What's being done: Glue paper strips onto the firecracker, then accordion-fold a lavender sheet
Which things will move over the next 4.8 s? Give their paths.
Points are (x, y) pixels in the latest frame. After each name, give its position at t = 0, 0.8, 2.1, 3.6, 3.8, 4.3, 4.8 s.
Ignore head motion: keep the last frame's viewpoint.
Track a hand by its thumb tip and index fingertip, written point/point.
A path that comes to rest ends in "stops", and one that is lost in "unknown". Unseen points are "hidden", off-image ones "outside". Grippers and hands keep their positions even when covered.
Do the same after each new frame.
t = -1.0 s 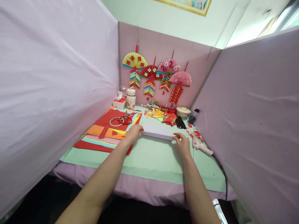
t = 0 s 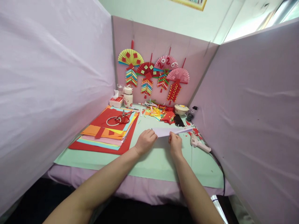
lavender paper sheet: (167, 131) (157, 130) (158, 132) stops
left hand: (157, 137)/(155, 139) (160, 143)/(161, 143) (150, 141)/(149, 142) (148, 137)/(142, 138) stops
right hand: (170, 132)/(172, 139) (162, 142)/(161, 143) (161, 143)/(159, 144) (169, 141)/(171, 145) (169, 141)/(172, 145) (169, 142)/(173, 146) (170, 142)/(174, 146)

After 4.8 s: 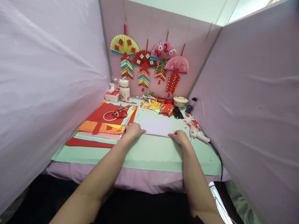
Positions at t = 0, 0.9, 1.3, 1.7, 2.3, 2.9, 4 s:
left hand: (146, 131)/(140, 132) (146, 132)/(140, 131) (145, 131)/(140, 129) (151, 136)/(152, 136) (151, 138)/(154, 135) (149, 138)/(152, 137) (151, 136)/(150, 135)
right hand: (169, 134)/(173, 138) (169, 135)/(173, 138) (169, 135)/(173, 136) (166, 138)/(161, 133) (164, 140)/(159, 134) (166, 141)/(163, 137) (167, 136)/(167, 136)

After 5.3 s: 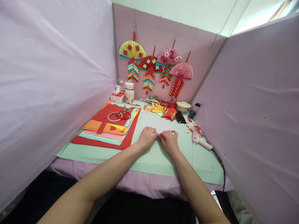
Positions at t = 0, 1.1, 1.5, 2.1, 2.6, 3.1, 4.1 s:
left hand: (157, 136)/(155, 137) (153, 132)/(153, 134) (152, 132)/(151, 133) (150, 130)/(150, 132) (148, 130)/(149, 131) (147, 128)/(146, 130) (145, 127)/(144, 128)
right hand: (161, 135)/(160, 138) (165, 133)/(164, 136) (167, 132)/(165, 135) (169, 132)/(168, 135) (171, 132)/(169, 134) (172, 131)/(172, 135) (176, 132)/(173, 132)

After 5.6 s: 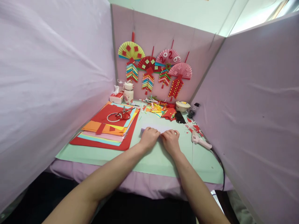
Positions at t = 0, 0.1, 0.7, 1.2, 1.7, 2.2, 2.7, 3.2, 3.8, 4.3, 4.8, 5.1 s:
left hand: (159, 136)/(158, 137) (159, 136)/(158, 137) (157, 134)/(156, 136) (155, 133)/(153, 134) (153, 132)/(150, 132) (150, 130)/(148, 131) (146, 129)/(146, 131) (143, 127)/(143, 129) stops
right hand: (162, 135)/(162, 137) (163, 135)/(162, 138) (163, 134)/(163, 137) (165, 133)/(166, 138) (167, 132)/(168, 137) (170, 132)/(170, 137) (173, 132)/(172, 136) (174, 132)/(172, 134) (176, 132)/(175, 131) (176, 132)/(177, 132) (177, 132)/(178, 133) (177, 133)/(176, 131)

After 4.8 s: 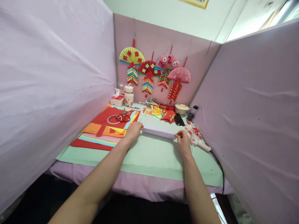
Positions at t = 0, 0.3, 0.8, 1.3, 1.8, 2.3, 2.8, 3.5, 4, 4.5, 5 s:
lavender paper sheet: (159, 128) (159, 128) (159, 128) (158, 129) (158, 130) (155, 131) (154, 131) (155, 131) (159, 131) (157, 129) (152, 126)
smartphone: hidden hidden hidden hidden hidden hidden hidden (218, 175) (211, 166) (190, 148) (175, 134)
left hand: (142, 128)/(143, 129) (142, 128)/(143, 130) (149, 133)/(150, 131) (151, 134)/(152, 135) (156, 138)/(156, 139) (157, 139)/(156, 139) (156, 138)/(155, 140) (146, 135)/(146, 137) (148, 135)/(148, 137) (146, 134)/(146, 135) (143, 133)/(143, 134)
right hand: (176, 134)/(177, 135) (176, 135)/(176, 133) (174, 135)/(173, 133) (173, 135)/(172, 134) (161, 139)/(160, 140) (161, 139)/(160, 140) (161, 138)/(159, 140) (160, 140)/(160, 138) (207, 168)/(216, 158) unknown

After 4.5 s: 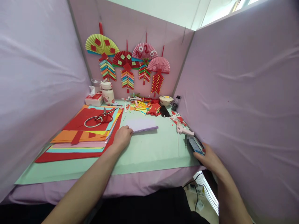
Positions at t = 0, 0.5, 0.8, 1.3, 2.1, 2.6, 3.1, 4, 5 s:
lavender paper sheet: (142, 124) (137, 123) stops
smartphone: (176, 137) (161, 126) stops

